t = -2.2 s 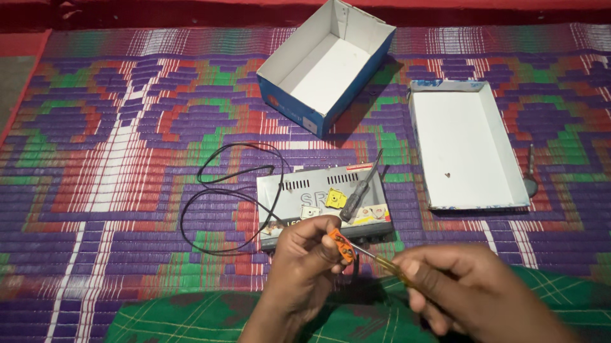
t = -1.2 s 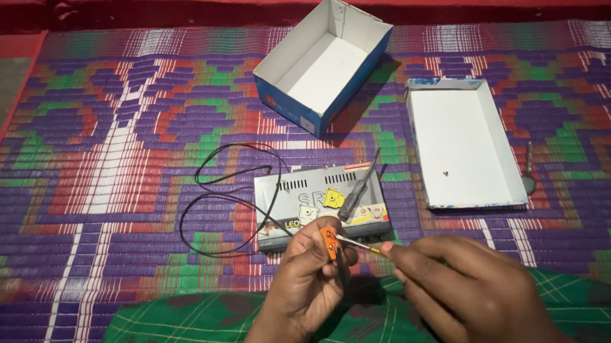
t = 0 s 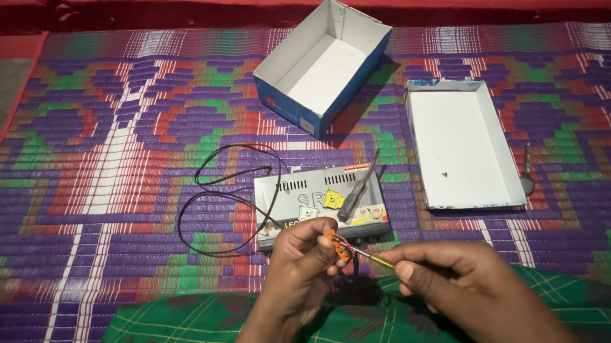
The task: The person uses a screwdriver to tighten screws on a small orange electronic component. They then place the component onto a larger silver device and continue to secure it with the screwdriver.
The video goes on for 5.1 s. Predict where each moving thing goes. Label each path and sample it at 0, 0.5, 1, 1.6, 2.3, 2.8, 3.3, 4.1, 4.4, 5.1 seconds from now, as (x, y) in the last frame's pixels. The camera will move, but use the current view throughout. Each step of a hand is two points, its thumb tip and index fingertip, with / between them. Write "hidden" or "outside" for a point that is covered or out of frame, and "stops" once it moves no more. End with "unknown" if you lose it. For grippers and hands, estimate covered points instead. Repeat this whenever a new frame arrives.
yellow-handled screwdriver: (390, 266) (390, 255) (386, 257) (380, 259) (387, 265) (397, 256) (393, 256) (383, 260) (385, 262) (389, 271)
left hand: (335, 235)/(337, 239) (327, 240)/(334, 223) (327, 236)/(344, 225) (329, 232)/(343, 228) (332, 232)/(346, 232) (329, 230)/(344, 225) (325, 230)/(345, 224) (330, 230)/(344, 230) stops
right hand: (406, 272)/(392, 265) (410, 284)/(404, 258) (406, 289)/(400, 265) (389, 286)/(392, 267) (398, 269)/(394, 268) (396, 270)/(385, 252) (401, 278)/(395, 253) (388, 277)/(385, 257) (388, 270)/(382, 266) (400, 259)/(392, 276)

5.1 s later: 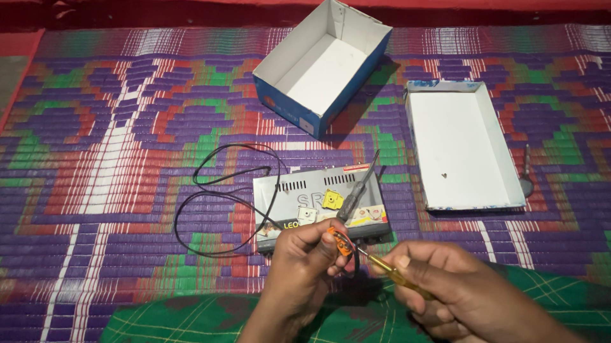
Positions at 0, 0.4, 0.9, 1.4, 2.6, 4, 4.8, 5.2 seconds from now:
yellow-handled screwdriver: (390, 272) (391, 275) (387, 271) (379, 262) (399, 278) (402, 247) (375, 257) (379, 263)
orange plug insert on black cord: (341, 242) (340, 244) (336, 239) (334, 239) (335, 243) (308, 233) (330, 251) (338, 240)
left hand: (334, 232)/(349, 232) (335, 233)/(349, 238) (330, 229)/(343, 229) (327, 233)/(338, 230) (330, 233)/(344, 235) (311, 231)/(320, 224) (331, 263)/(337, 231) (329, 253)/(330, 222)
right hand: (402, 260)/(393, 277) (406, 264)/(384, 283) (392, 264)/(378, 261) (382, 278)/(377, 252) (393, 262)/(383, 274) (377, 244)/(380, 242) (344, 263)/(337, 244) (349, 258)/(348, 238)

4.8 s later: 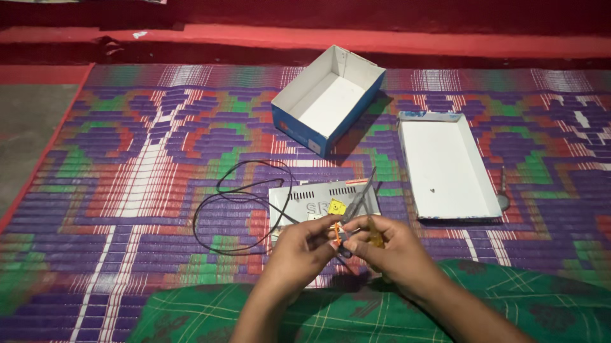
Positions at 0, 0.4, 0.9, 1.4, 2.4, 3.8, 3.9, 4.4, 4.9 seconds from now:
orange plug insert on black cord: (338, 235) (345, 226) (337, 218) (331, 216) (336, 228) (348, 223) (348, 223) (348, 221) (353, 216)
left hand: (339, 245)/(343, 219) (337, 235)/(337, 212) (335, 222)/(334, 206) (334, 219)/(335, 202) (337, 237)/(331, 210) (320, 226)/(311, 207) (321, 227)/(311, 207) (319, 225)/(311, 210) (325, 219)/(326, 208)
right hand: (349, 245)/(344, 230) (354, 240)/(353, 226) (341, 249)/(348, 232) (352, 239)/(353, 233) (346, 246)/(344, 238) (359, 233)/(354, 232) (360, 232)/(356, 231) (360, 230)/(357, 229) (365, 227)/(363, 226)

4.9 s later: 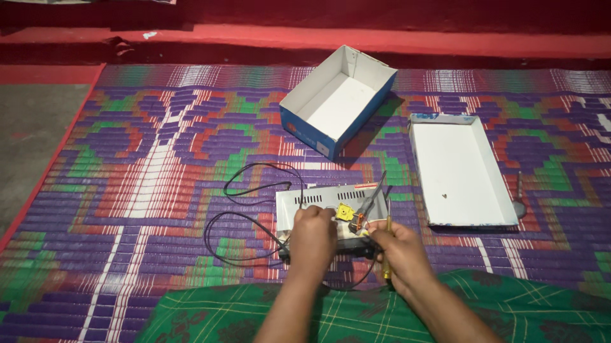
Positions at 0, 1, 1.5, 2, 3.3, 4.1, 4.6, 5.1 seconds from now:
yellow-handled screwdriver: (388, 242) (392, 241) (390, 244) (387, 235) (382, 233) (391, 226) stops
orange plug insert on black cord: (360, 221) (368, 217) (366, 218) (354, 219) (347, 219) (356, 218) (356, 222) (357, 225)
yellow plug casing half: (345, 212) (312, 187) (325, 226) (331, 225) (338, 216) (349, 213) (348, 218) (346, 220)
left hand: (332, 224)/(333, 213) (312, 197)/(312, 197) (318, 237)/(309, 225) (327, 231)/(324, 231) (343, 225)/(340, 215) (354, 234)/(349, 198) (355, 238)/(351, 214) (353, 239)/(354, 210)
right hand: (372, 233)/(370, 231) (377, 229)/(375, 226) (374, 227)/(372, 225) (363, 227)/(363, 226) (357, 228)/(358, 218) (367, 225)/(368, 213) (368, 227)/(367, 217) (370, 229)/(365, 220)

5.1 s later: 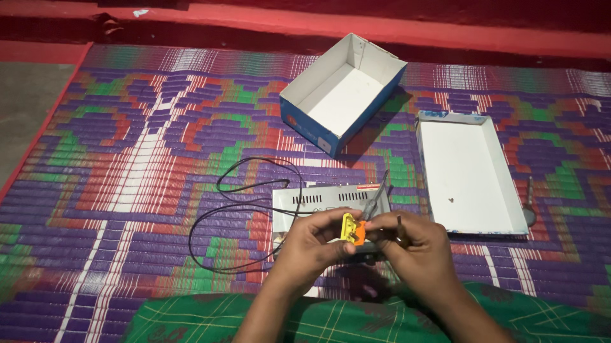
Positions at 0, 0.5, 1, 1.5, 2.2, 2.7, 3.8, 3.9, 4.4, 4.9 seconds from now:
yellow-handled screwdriver: (402, 236) (394, 243) (401, 246) (402, 244) (403, 248) (400, 245) (396, 247) (396, 246) (398, 233) (393, 234)
left hand: (356, 249)/(358, 215) (355, 242)/(362, 219) (355, 241)/(359, 213) (358, 243)/(361, 214) (359, 246)/(371, 232) (360, 248)/(368, 215) (352, 244)/(359, 212) (353, 245)/(361, 211) (356, 248)/(363, 213) (359, 242)/(358, 214)
right hand: (374, 237)/(370, 228) (371, 239)/(366, 222) (371, 238)/(368, 220) (370, 233)/(369, 218) (372, 233)/(370, 219) (364, 236)/(366, 223) (355, 251)/(362, 217) (356, 251)/(362, 217) (364, 231)/(360, 217) (362, 229)/(360, 213)

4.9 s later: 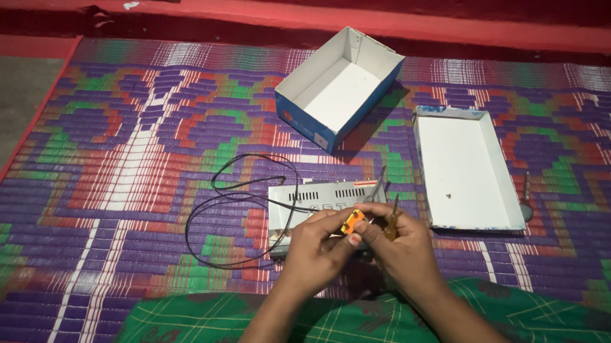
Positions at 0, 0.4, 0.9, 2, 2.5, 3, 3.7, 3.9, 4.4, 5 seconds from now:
yellow-handled screwdriver: (390, 230) (386, 235) (385, 221) hidden hidden hidden (377, 256) (379, 261) (375, 256) (400, 247)
orange plug insert on black cord: (354, 222) (350, 220) (317, 220) (323, 215) (333, 209) (333, 215) (345, 238) (348, 244) (343, 239) (345, 222)
yellow plug casing half: (350, 223) (351, 231) (314, 233) (322, 229) (331, 224) (335, 229) (346, 249) (349, 255) (345, 252) (346, 236)
white plug casing half: hidden hidden hidden hidden hidden (346, 191) (360, 211) (354, 219) (347, 215) (374, 210)
left hand: (356, 238)/(356, 210) (347, 227)/(350, 216) (309, 216)/(311, 227) (312, 216)/(325, 213) (319, 207)/(331, 206) (325, 217)/(335, 216) (339, 237)/(342, 239) (342, 240)/(346, 249) (335, 233)/(343, 235) (335, 224)/(342, 216)
right hand: (359, 225)/(357, 209) (361, 221)/(353, 212) (360, 217)/(358, 208) (333, 229)/(331, 219) (337, 218)/(334, 211) (351, 201)/(353, 199) (369, 213)/(359, 192) (367, 214)/(356, 209) (363, 213)/(359, 215) (396, 202)/(374, 189)

